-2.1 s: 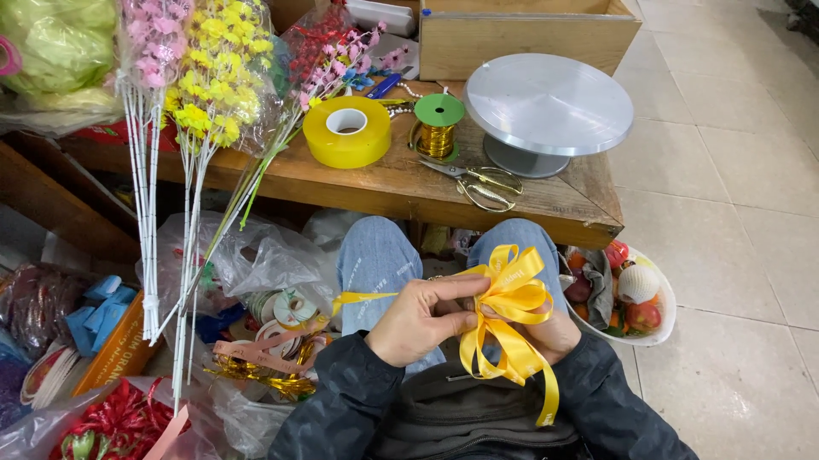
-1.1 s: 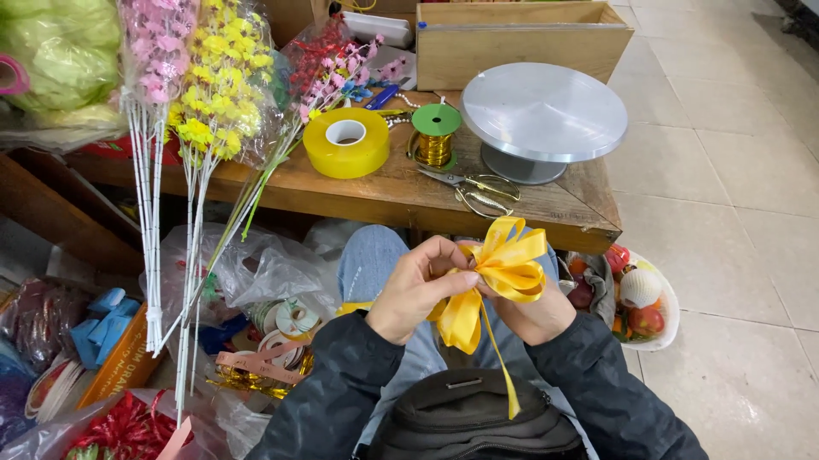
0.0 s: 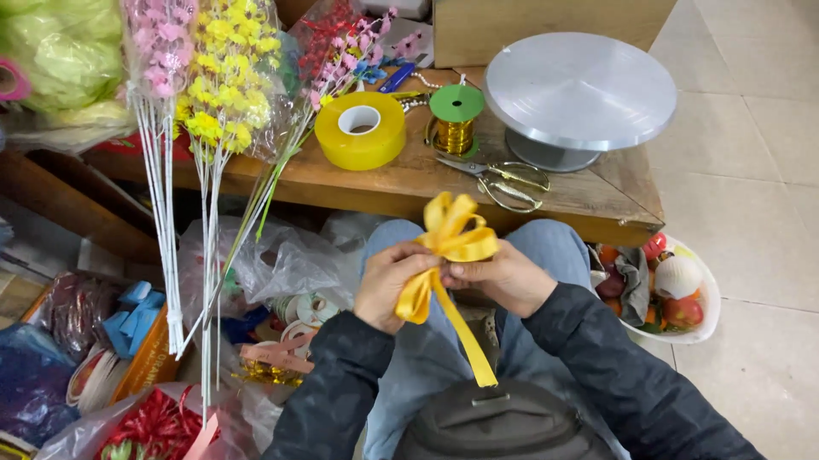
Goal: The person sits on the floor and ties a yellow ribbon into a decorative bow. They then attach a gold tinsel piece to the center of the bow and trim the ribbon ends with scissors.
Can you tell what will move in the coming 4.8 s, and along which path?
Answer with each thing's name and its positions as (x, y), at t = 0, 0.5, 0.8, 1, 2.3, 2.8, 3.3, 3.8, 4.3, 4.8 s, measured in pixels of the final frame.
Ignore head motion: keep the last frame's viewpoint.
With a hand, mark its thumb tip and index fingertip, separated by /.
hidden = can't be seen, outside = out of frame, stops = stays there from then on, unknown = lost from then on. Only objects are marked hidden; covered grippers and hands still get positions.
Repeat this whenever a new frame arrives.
yellow ribbon bow: (442, 256) (364, 259) (365, 257) (367, 256) (336, 431) (310, 440) (286, 448) (294, 261) (181, 213) (503, 186)
gold-handled scissors: (493, 178) (473, 163) (497, 173) (527, 177) hidden hidden hidden (550, 183) stops
bundle of gold tinsel ties: (271, 372) (271, 372) (271, 372) (271, 372) (271, 372) (284, 360) (246, 321) (549, 234) (557, 169) (546, 264)
left hand: (441, 258)/(434, 251) (356, 258)/(354, 269) (360, 257)/(354, 265) (364, 257)/(356, 265) (335, 435)/(333, 443) unknown
right hand: (449, 272)/(443, 255) (465, 171)/(467, 155) (494, 183)/(492, 166) (530, 184)/(524, 167) (332, 333)/(324, 335) (273, 349)/(280, 349) (277, 303)/(285, 305) (648, 261)/(592, 226) (597, 212)/(586, 201) (576, 247)/(567, 250)

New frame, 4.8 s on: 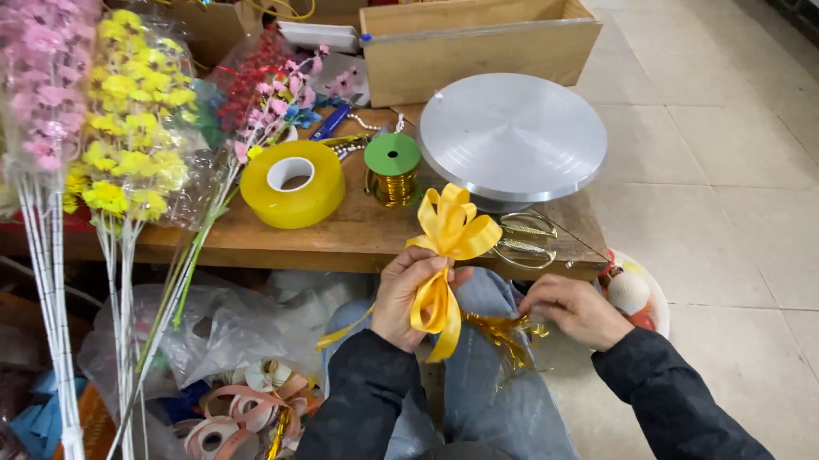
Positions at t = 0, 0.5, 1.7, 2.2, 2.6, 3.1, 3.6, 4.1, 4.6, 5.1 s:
yellow ribbon bow: (447, 262) (507, 272) (453, 328) (402, 405) (401, 404) (403, 401) (414, 405) (418, 405) stops
bundle of gold tinsel ties: (502, 332) (525, 319) (484, 323) stops
single gold tinsel tie: hidden hidden (621, 372) (473, 408) (466, 390) (460, 375) (443, 385) (442, 390) (431, 391) (428, 397)
left hand: (445, 260)/(435, 260) (504, 274)/(494, 264) (449, 329)/(434, 334) (395, 403)/(390, 416) (400, 404)/(392, 414) (399, 403)/(390, 409) (412, 408)/(401, 412) (414, 411)/(402, 408) (420, 414)/(405, 411) (420, 414)/(405, 406)
right hand: (529, 310)/(521, 314) (555, 312)/(550, 292) (650, 350)/(646, 340) (529, 401)/(507, 402) (511, 378)/(502, 367) (507, 375)/(492, 364) (472, 385)/(469, 369) (478, 389)/(473, 372) (474, 379)/(467, 369) (475, 385)/(466, 376)

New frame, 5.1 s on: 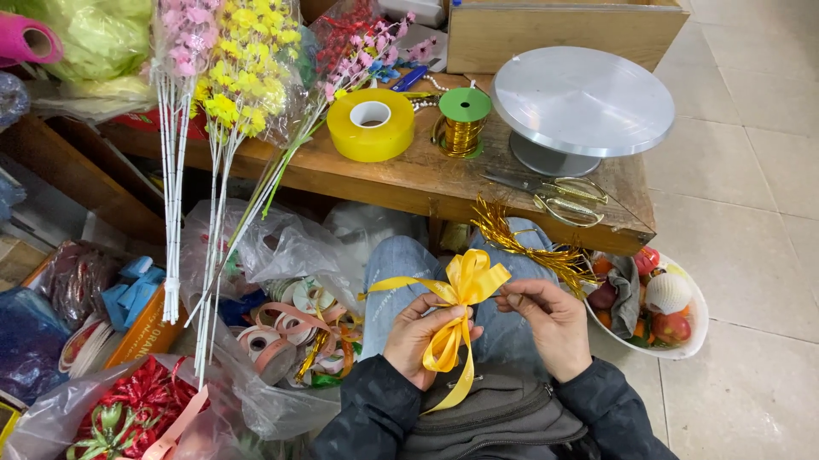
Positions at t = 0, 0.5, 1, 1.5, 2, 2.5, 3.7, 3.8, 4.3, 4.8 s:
yellow ribbon bow: (463, 307) (461, 307) (459, 317) (460, 307) (464, 309) (467, 308) (475, 311) (475, 311) (477, 313) (483, 334)
single gold tinsel tie: (468, 302) (455, 304) (459, 309) (465, 314) (469, 317) (481, 306) (478, 302) (480, 295) (484, 285) (492, 279)
left hand: (461, 311)/(449, 303) (460, 307)/(448, 309) (463, 315)/(452, 310) (457, 309)/(447, 305) (459, 310)/(462, 298) (465, 303)/(467, 290) (473, 309)/(475, 296) (471, 307)/(472, 293) (474, 303)/(474, 291) (495, 309)/(491, 299)
right hand: (512, 298)/(506, 289) (513, 300)/(509, 291) (467, 328)/(456, 325) (485, 331)/(477, 332) (489, 325)/(482, 321) (523, 313)/(515, 305) (482, 323)/(479, 317) (482, 313)/(480, 308) (483, 303)/(485, 300) (492, 280)/(490, 275)

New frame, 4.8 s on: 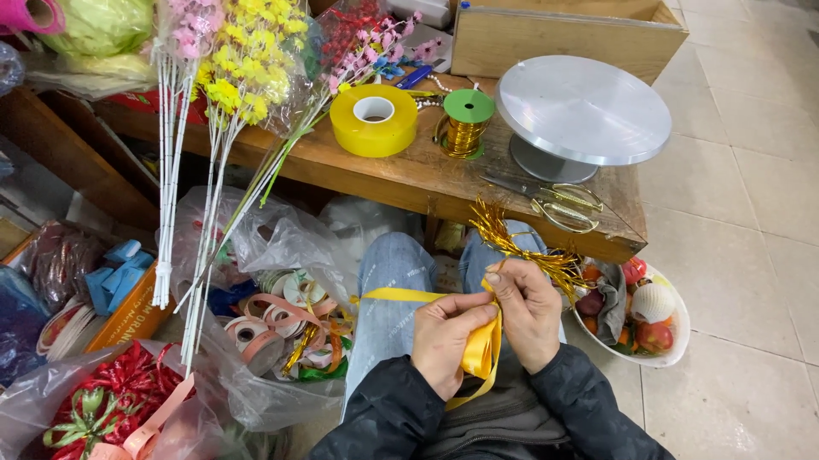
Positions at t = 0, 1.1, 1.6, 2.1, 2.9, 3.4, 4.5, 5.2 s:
yellow ribbon bow: (482, 330) (513, 287) (477, 306) (484, 294) (478, 296) (469, 289) (480, 303) (475, 279)
single gold tinsel tie: (494, 276) hidden (500, 262) (521, 244) (520, 255) (494, 271) hidden hidden
left hand: (495, 306)/(492, 296) (484, 300)/(496, 286) (500, 292)/(480, 265) (506, 302)/(486, 279) (483, 286)/(469, 262) (481, 298)/(462, 267) (493, 309)/(480, 272) (468, 282)/(460, 269)
right hand: (494, 277)/(493, 272) (501, 264)/(510, 270) (498, 270)/(495, 264) (508, 259)/(511, 262) (514, 258)/(516, 257) (511, 263)/(513, 261) (492, 292)/(499, 298) (487, 315)/(495, 281)

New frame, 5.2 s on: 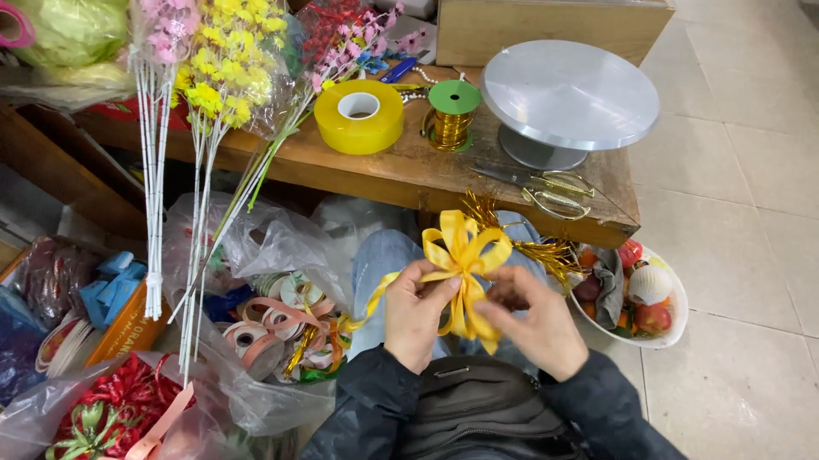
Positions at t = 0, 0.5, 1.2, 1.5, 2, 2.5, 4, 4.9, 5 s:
yellow ribbon bow: (465, 275) (454, 273) (514, 259) (483, 280) (485, 265) (477, 280) (486, 287) stops
left hand: (458, 278)/(449, 265) (446, 276)/(438, 267) (443, 280)/(433, 264) (473, 260)/(465, 244) (428, 251)/(430, 259) (484, 281)/(466, 259) (486, 282)/(478, 267) (495, 287)/(482, 270) (494, 293)/(480, 273)
right hand: (478, 310)/(485, 276) (500, 308)/(499, 286) (531, 234)/(523, 236) (500, 259)/(498, 254) (524, 245)/(523, 238) (519, 253)/(510, 203) (503, 266)/(500, 250) (511, 260)/(512, 240) (523, 253)/(511, 252)

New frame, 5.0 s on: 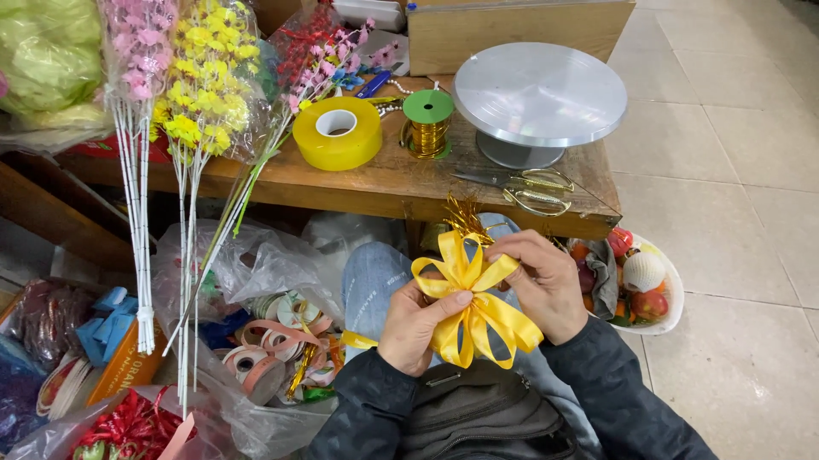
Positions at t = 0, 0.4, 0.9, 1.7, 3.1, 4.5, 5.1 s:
yellow ribbon bow: (471, 295) (475, 301) (477, 301) (458, 284) (466, 282) (457, 319) (450, 314)
left hand: (475, 296)/(462, 278) (480, 304)/(468, 284) (491, 308)/(476, 286) (460, 281)/(443, 275) (441, 276)/(433, 263) (453, 285)/(443, 280) (444, 283)/(444, 278)
right hand: (499, 254)/(487, 254) (502, 248)/(494, 265) (501, 242)/(491, 252) (483, 270)/(467, 267) (461, 256)/(478, 260) (450, 313)/(441, 273) (452, 298)/(457, 294)

